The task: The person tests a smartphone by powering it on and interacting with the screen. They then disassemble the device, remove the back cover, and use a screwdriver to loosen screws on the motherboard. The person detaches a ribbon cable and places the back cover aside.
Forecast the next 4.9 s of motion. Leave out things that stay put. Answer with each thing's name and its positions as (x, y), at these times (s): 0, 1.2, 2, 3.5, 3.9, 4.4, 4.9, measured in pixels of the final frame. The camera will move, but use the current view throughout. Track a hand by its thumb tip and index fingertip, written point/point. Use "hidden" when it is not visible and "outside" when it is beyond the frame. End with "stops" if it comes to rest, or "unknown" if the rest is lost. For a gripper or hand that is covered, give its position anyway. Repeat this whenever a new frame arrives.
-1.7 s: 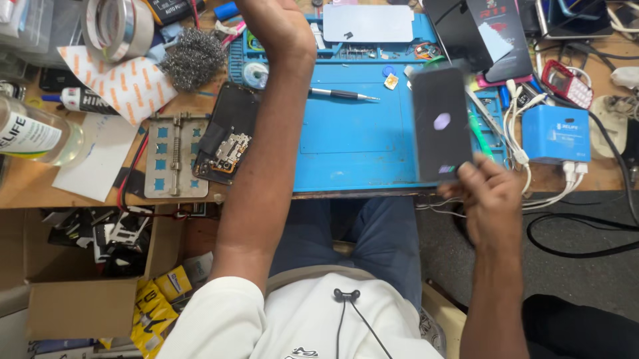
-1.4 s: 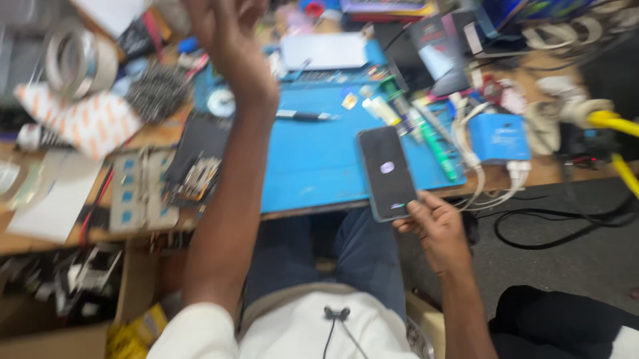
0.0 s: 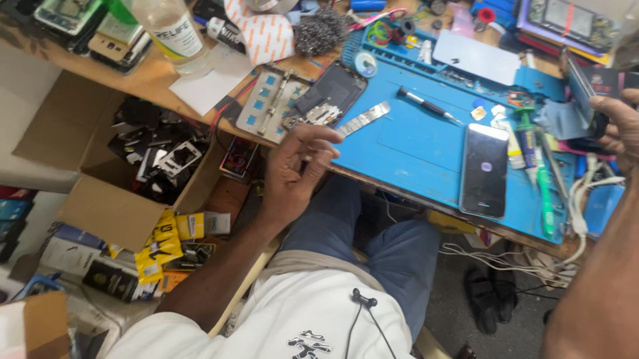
backless smartphone with notched screen: (581, 90) (469, 153) (470, 156) (471, 139) (502, 109) (562, 59) (552, 64)
left hand: (329, 155)/(333, 139) (475, 143)/(477, 108) (476, 148)/(480, 110) (442, 103)/(492, 128) (473, 70)/(529, 92) (530, 19)/(595, 49) (521, 32)/(576, 56)
right hand: (585, 91)/(612, 79) (495, 162)/(491, 159) (489, 167)/(490, 163) (460, 188)/(478, 159) (501, 191)/(573, 169) (487, 194)/(551, 165) (469, 123)/(514, 85)

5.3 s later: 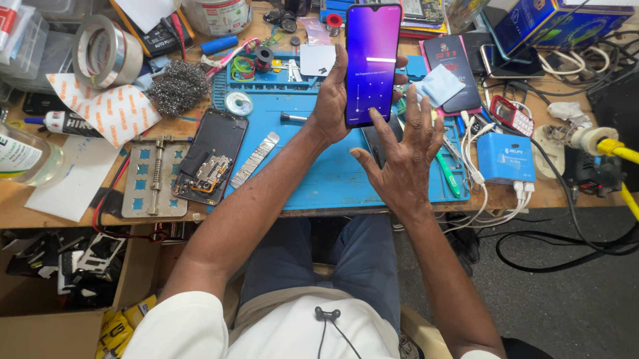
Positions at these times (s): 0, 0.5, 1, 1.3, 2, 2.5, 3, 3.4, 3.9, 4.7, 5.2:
backless smartphone with notched screen: (371, 66) (364, 63) (373, 70) (375, 74) (374, 72) (374, 78) (373, 84) (385, 112) (395, 133) (355, 135) (320, 159)
left hand: (336, 45)/(395, 49) (328, 41)/(387, 42) (340, 45)/(396, 49) (343, 47)/(399, 49) (338, 54)/(393, 55) (340, 51)/(396, 55) (363, 60)/(395, 76) (392, 101)/(413, 101) (383, 96)/(430, 120) (288, 120)/(347, 108) (341, 161)/(336, 140)
right hand: (348, 152)/(371, 110) (420, 170)/(442, 144) (421, 173)/(434, 150) (422, 170)/(433, 147) (364, 162)/(379, 129) (366, 162)/(384, 129) (393, 128)/(407, 99) (436, 89)/(438, 50) (454, 107)/(446, 92) (395, 174)/(394, 164) (362, 192)/(358, 174)

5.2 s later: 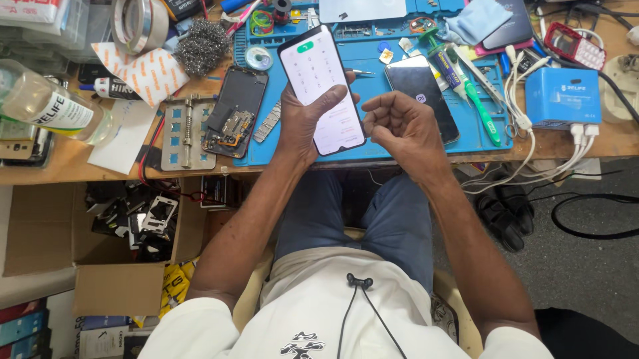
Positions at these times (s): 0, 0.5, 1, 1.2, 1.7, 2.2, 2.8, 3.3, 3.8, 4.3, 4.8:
dark smartphone with purple boot logo: (423, 98) (423, 98) (423, 98) (423, 98) (423, 98) (423, 98) (423, 98) (462, 35) (440, 28) (393, 17) (393, 17)
backless smartphone with notched screen: (321, 91) (329, 89) (315, 87) (317, 87) (291, 85) (257, 115) (238, 108) (284, 114) (280, 115) (367, 106) (372, 113)
small SIM card tray: hidden hidden (354, 118) (355, 118) (365, 96) (356, 8) stops
black motherboard cover plate: (233, 126) (233, 126) (233, 126) (233, 126) (233, 126) (233, 126) (233, 126) (233, 126) (233, 126) (233, 126) (244, 116)
left hand: (343, 90)/(338, 70) (352, 85)/(346, 64) (337, 86)/(333, 65) (338, 84)/(333, 64) (305, 74)/(304, 56) (232, 104)/(252, 80) (210, 112)/(225, 83) (253, 113)/(267, 84) (286, 131)/(281, 95) (361, 137)/(372, 94) (239, 124)/(224, 105)
right hand: (371, 129)/(367, 109) (367, 123)/(363, 106) (358, 124)/(355, 113) (358, 125)/(353, 116) (374, 95)/(364, 85) outside (396, 126)/(435, 78) (448, 82)/(494, 40) (420, 25)/(450, 14) (409, 112)/(405, 92) (409, 121)/(412, 87)

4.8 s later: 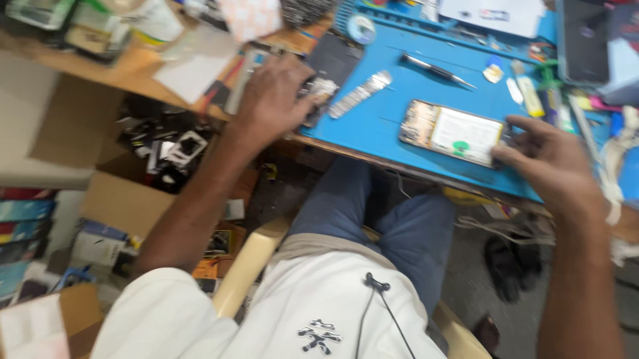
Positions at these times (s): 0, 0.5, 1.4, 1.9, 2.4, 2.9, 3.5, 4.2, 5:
black motherboard cover plate: (318, 91) (319, 88) (330, 61) (445, 121) (445, 122) (439, 117) (418, 120) stops
left hand: (317, 99)/(309, 74) (320, 96)/(308, 73) (328, 37)/(321, 41) (418, 122)/(433, 112) (440, 119)/(443, 99) (390, 117)/(395, 95) (397, 133)/(409, 99) (398, 135)/(408, 104) (405, 130)/(420, 101)
right hand: (492, 156)/(507, 121) (468, 176)/(502, 130) (468, 135)/(483, 112) (458, 125)/(468, 101) (470, 115)/(482, 89) (442, 103)/(446, 78) (415, 112)/(418, 94) (421, 132)/(430, 106) (410, 155)/(428, 118)

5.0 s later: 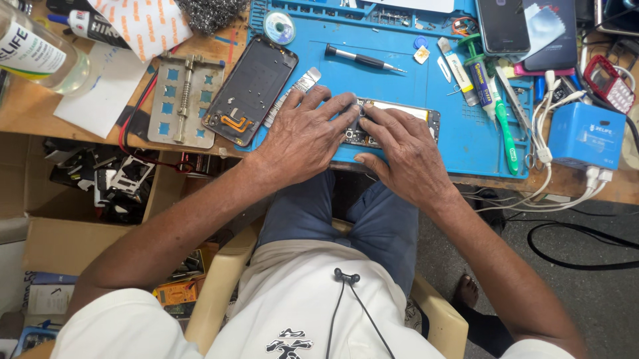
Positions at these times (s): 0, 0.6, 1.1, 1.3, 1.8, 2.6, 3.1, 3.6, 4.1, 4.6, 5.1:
black and silver precision screwdriver: (363, 59) (363, 59) (363, 59) (363, 59) outside outside (312, 3) (422, 110) (427, 123) (429, 125) (409, 127)
left hand: (345, 135)/(353, 105) (349, 145)/(354, 107) (350, 171)/(352, 125) (367, 181)/(356, 126) (372, 189)/(356, 123) (366, 188)/(353, 124) (364, 184)/(351, 123) (347, 174)/(349, 127) (353, 179)/(354, 130) stops
right hand: (355, 159)/(365, 119) (475, 74)/(478, 58) (503, 97)/(508, 82) (416, 72)/(414, 58) (357, 34)/outside (306, 21)/outside (294, 23)/outside (402, 113)/(474, 75) (401, 132)/(466, 102) (403, 135)/(471, 107) (387, 137)/(431, 103)

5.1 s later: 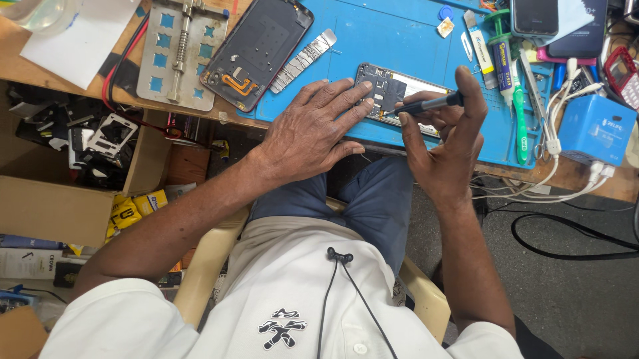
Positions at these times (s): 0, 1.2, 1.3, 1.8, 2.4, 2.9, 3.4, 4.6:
black and silver precision screwdriver: (431, 104) (416, 96) (422, 97) (411, 88) (413, 86) (495, 65) (442, 9) (429, 0)
left hand: (361, 155)/(368, 103) (366, 152)/(375, 99) (365, 151)/(374, 100) (368, 146)/(376, 95) (365, 150)/(372, 101) (365, 153)/(370, 95) (381, 149)/(369, 81) (369, 140)/(360, 76)
right hand: (405, 113)/(463, 77) (397, 103)/(417, 59) (398, 98)/(421, 53) (392, 100)/(422, 51) (396, 98)/(419, 53) (531, 52)/(572, 27) (441, 7)/outside outside

